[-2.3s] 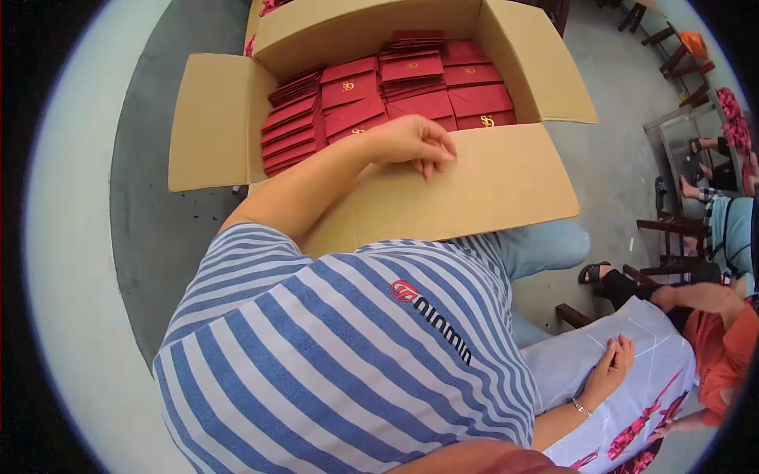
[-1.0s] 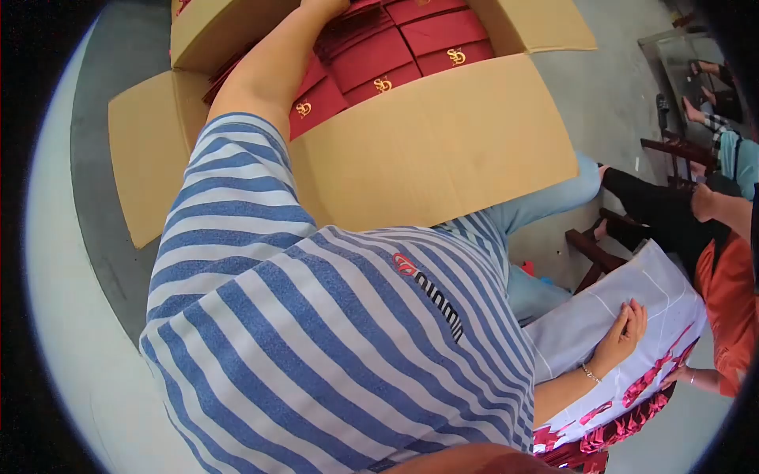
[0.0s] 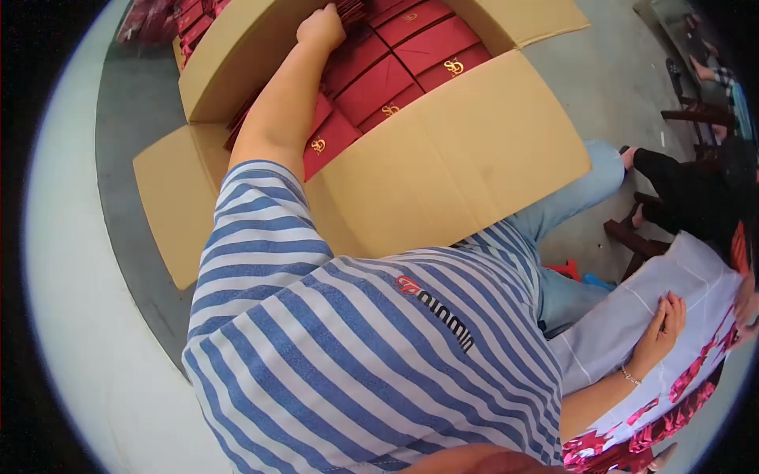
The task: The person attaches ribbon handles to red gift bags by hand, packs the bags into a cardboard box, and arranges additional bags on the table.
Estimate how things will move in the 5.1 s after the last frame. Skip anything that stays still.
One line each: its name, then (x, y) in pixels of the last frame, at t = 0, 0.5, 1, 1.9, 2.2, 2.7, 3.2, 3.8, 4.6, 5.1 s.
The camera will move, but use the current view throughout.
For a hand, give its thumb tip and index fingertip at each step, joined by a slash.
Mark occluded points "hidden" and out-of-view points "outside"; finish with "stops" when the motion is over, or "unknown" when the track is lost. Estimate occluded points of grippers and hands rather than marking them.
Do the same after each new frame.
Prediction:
stack of folded red gift bags: (347, 14) (312, 4) (722, 198) (579, 426) (588, 431) stops
left hand: (333, 23)/(336, 9) (305, 3)/outside (669, 109)/(706, 113) (626, 392)/(633, 410) (689, 293)/(702, 298) (622, 178)/(620, 178) stops
right hand: (664, 307)/(666, 300) (662, 291)/(663, 285) (697, 328)/(700, 308) (565, 452)/(572, 441) (566, 461)/(574, 448) (640, 338)/(671, 358) (627, 299)/(634, 283) stops

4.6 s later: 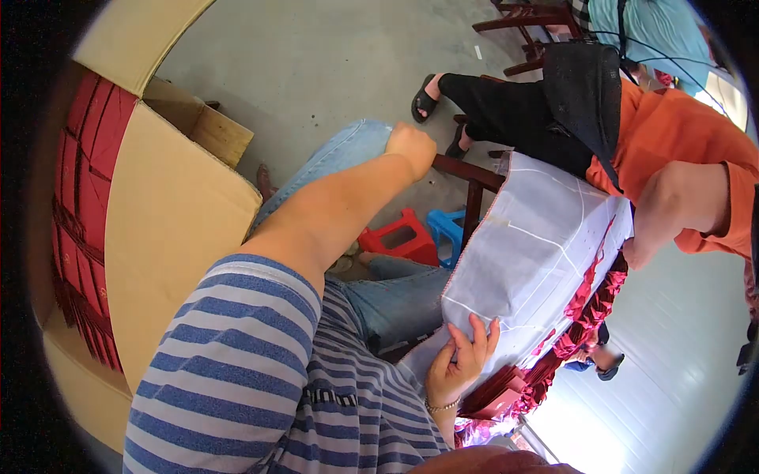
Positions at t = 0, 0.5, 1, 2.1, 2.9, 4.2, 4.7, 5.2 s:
left hand: (415, 159)/(414, 158) (415, 159)/(414, 159) (416, 159)/(414, 159) (417, 159)/(416, 157) (416, 158)/(416, 157) (426, 154)/(419, 151) (563, 312)/(557, 296) (586, 168)/(603, 126)

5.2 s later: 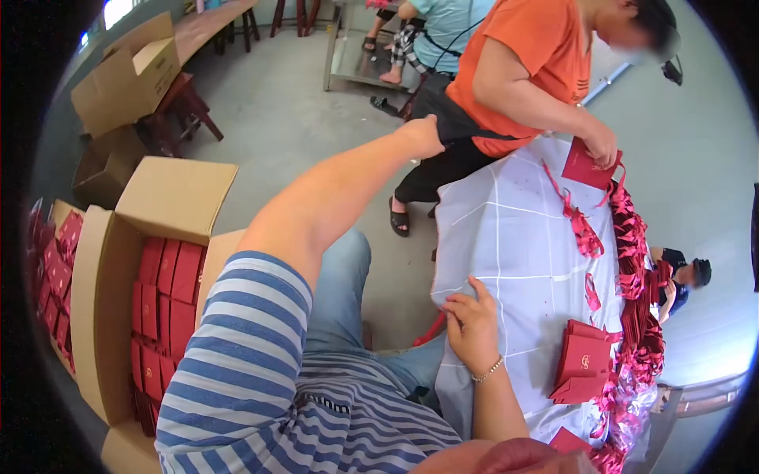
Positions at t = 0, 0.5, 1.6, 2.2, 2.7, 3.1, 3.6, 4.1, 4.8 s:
left hand: (440, 151)/(432, 124) (460, 165)/(452, 152) (525, 452)/(579, 449) (463, 327)/(497, 274) (402, 213)/(396, 177) (476, 227)/(475, 139) (519, 209)/(531, 118) (218, 236)/(209, 190) (244, 275)/(223, 233)
right hand: (455, 313)/(448, 308) (454, 316)/(449, 311) (453, 321)/(447, 313) (455, 322)/(450, 314) (454, 322)/(449, 314) (452, 324)/(447, 316) (453, 322)/(448, 316) (448, 319)/(444, 315) (488, 330)/(505, 290)

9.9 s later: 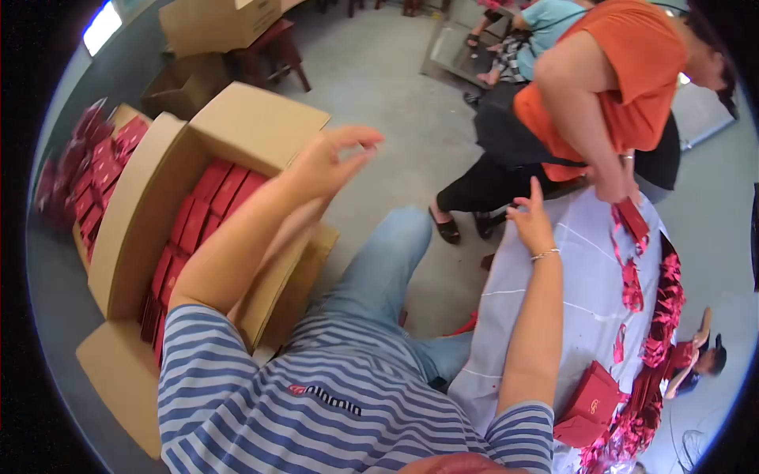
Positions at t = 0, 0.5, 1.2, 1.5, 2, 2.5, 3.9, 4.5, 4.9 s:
stack of folded red gift bags: (152, 320) (152, 320) (152, 320) (152, 320) (152, 320) (148, 325) (149, 328) (131, 205) (327, 97)
left hand: (366, 155)/(376, 142) (212, 234)/(181, 218) (175, 251)/(157, 257) (186, 258)/(164, 262) (182, 330)/(150, 297) (163, 323)/(143, 298) (142, 300)/(137, 296) (118, 206)/(106, 192) (283, 130)/(294, 74)
right hand: (509, 212)/(534, 179) (508, 216)/(523, 183) (509, 225)/(512, 200) (508, 229)/(509, 212) (502, 231)/(500, 217) (496, 231)/(493, 217) (490, 241)/(492, 229) (488, 237)/(487, 224) (518, 205)/(518, 184)

